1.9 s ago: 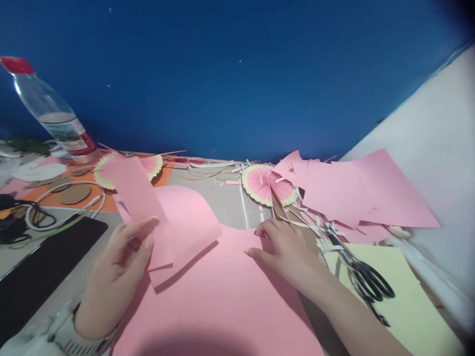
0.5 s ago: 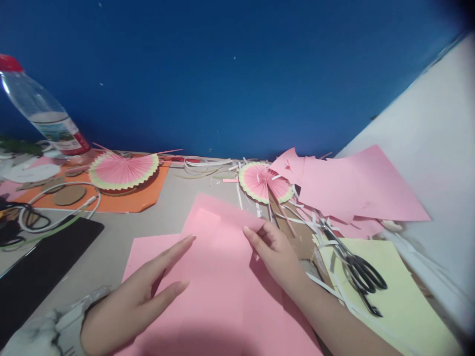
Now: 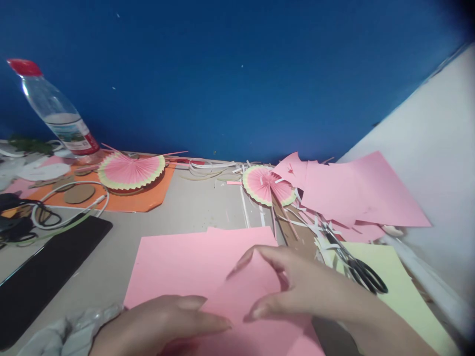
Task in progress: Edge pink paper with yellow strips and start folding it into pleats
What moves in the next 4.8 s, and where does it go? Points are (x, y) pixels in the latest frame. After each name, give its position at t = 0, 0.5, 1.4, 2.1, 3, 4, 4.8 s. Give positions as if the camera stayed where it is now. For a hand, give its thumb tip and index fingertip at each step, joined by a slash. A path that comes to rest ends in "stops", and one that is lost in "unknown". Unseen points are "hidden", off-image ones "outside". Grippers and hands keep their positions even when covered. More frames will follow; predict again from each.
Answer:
small pink paper sheet: (241, 307) (217, 202) (213, 196) (205, 196) (201, 228) (203, 214) (203, 214)
narrow pink paper piece: (209, 204) (215, 175) (201, 180) (201, 180) (193, 208) (193, 196) (193, 196)
left hand: (183, 353)/(217, 323) (161, 255)/(157, 227) (183, 333)/(223, 299) (202, 323)/(227, 292) (192, 351)/(223, 289) (181, 278)/(173, 249) (183, 260)/(177, 277)
right hand: (261, 302)/(251, 276) (237, 179)/(239, 172) (254, 249)/(258, 242) (223, 208)/(213, 202) (224, 244)/(214, 238) (203, 260)/(202, 261) (250, 266)/(251, 273)

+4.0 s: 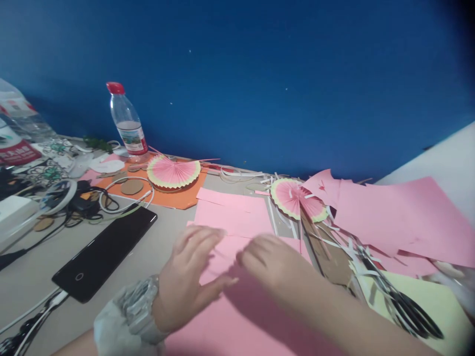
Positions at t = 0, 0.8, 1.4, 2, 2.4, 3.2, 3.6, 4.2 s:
yellow paper strip: hidden (249, 269) (245, 257) (248, 272) (243, 241) (244, 239) (260, 255) (263, 249)
left hand: (226, 272)/(222, 244) (224, 257)/(216, 272) unknown
right hand: (242, 259)/(240, 261) (285, 275)/(284, 282) (294, 262)/(291, 273) (299, 286)/(284, 283) (287, 309)/(271, 274) (279, 299)/(264, 268) (296, 297)/(275, 290) (291, 293)/(276, 282)

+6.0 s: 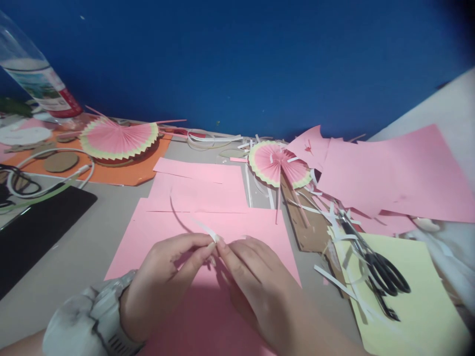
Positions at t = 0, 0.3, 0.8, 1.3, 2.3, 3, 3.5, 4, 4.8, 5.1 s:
yellow paper strip: (196, 221) (196, 220) (196, 221) (197, 222) (202, 234) (222, 232) (228, 242) (235, 227) (231, 234) (239, 241)
white tape backing strip: hidden hidden hidden hidden (234, 254) (242, 245) (248, 244) (249, 236) (244, 243) (258, 228)
left hand: (212, 247)/(218, 260) (212, 245)/(218, 259) (211, 246)/(216, 258) (212, 245)/(218, 259) (225, 272)/(229, 282) (210, 255)/(211, 281) (213, 267)/(222, 288) (207, 259)/(224, 257) (218, 258)/(222, 278) (214, 266)/(223, 282)
right hand: (231, 270)/(213, 241) (230, 271)/(212, 240) (232, 268)/(212, 242) (231, 269)/(212, 243) (248, 257)/(234, 258) (256, 245)/(252, 251) (262, 241)/(259, 248) (262, 238)/(259, 244) (257, 245)/(250, 249) (274, 222)/(267, 224)

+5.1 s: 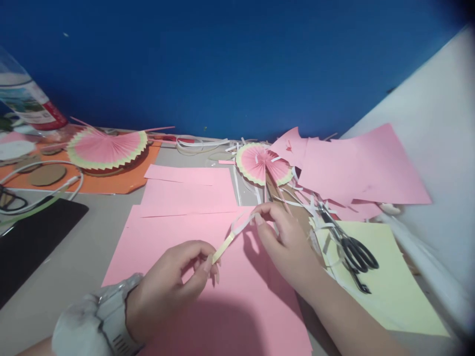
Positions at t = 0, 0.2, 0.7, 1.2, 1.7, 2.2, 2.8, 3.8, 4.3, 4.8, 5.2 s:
yellow paper strip: (229, 237) (232, 237) (232, 240) (214, 257) (221, 261) (233, 251) (226, 275) (216, 252) (179, 237) (130, 219) (79, 200)
white tape backing strip: (245, 223) (259, 217) (340, 166) (345, 172) stops
left hand: (208, 263)/(216, 276) (209, 260)/(216, 275) (208, 262)/(213, 277) (210, 259)/(212, 276) (213, 259)/(211, 275) (212, 255)/(213, 274) (216, 265)/(207, 289) (169, 228)/(187, 252) unknown
right hand: (259, 217)/(253, 220) (274, 211)/(271, 215) (398, 152)/(398, 142) (229, 257)/(213, 251) (242, 259)/(230, 259) (236, 248)/(237, 260) (227, 259)/(226, 283) (243, 238)/(245, 264) (255, 223)/(241, 253) (237, 195)/(237, 197) (216, 161)/(217, 152)

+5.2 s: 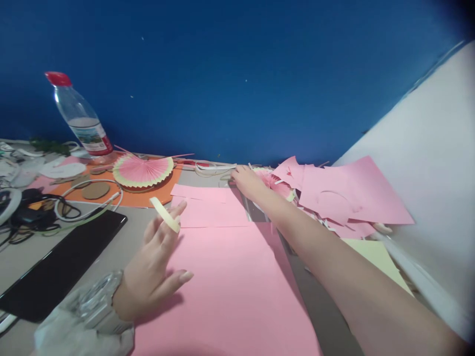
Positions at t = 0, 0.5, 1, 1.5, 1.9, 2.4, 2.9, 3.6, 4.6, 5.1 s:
yellow paper strip: (160, 208) (146, 209) (162, 203) (131, 213) (155, 211) (153, 213) (155, 213) (157, 212) (164, 216) (167, 218)
yellow paper strip: hidden (272, 135) (205, 253) (213, 230) (211, 228) (212, 225) (212, 222) (212, 220) (211, 220) (204, 221)
left hand: (190, 263)/(184, 211) (185, 248)/(161, 207) (187, 256)/(167, 211) (180, 254)/(177, 225) (188, 256)/(175, 220) (190, 256)/(194, 228) unknown
right hand: (230, 182)/(231, 175) (270, 148)/(264, 151) (215, 246)/(221, 257) (213, 266)/(195, 249) (214, 266)/(199, 244) (214, 262)/(199, 241) (211, 263)/(199, 242) (207, 261)/(197, 241) (207, 261)/(199, 241) (211, 254)/(203, 251)

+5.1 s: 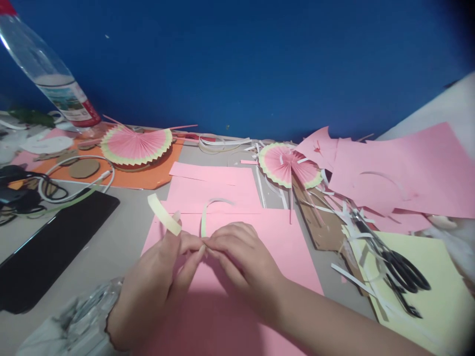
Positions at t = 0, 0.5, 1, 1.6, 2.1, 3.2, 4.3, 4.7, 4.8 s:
yellow paper strip: (156, 205) (156, 205) (174, 196) (156, 198) stops
yellow paper strip: (206, 209) (194, 213) (198, 208) stops
left hand: (197, 257)/(203, 250) (200, 258)/(203, 232) (196, 252)/(195, 221) (190, 248)/(185, 212) (187, 249)/(172, 205) (190, 251)/(171, 202) (190, 250)/(187, 218) (192, 250)/(188, 232) (192, 250)/(187, 230)
right hand: (214, 252)/(203, 248) (218, 246)/(207, 240) (218, 250)/(200, 242) (218, 256)/(195, 237) stops

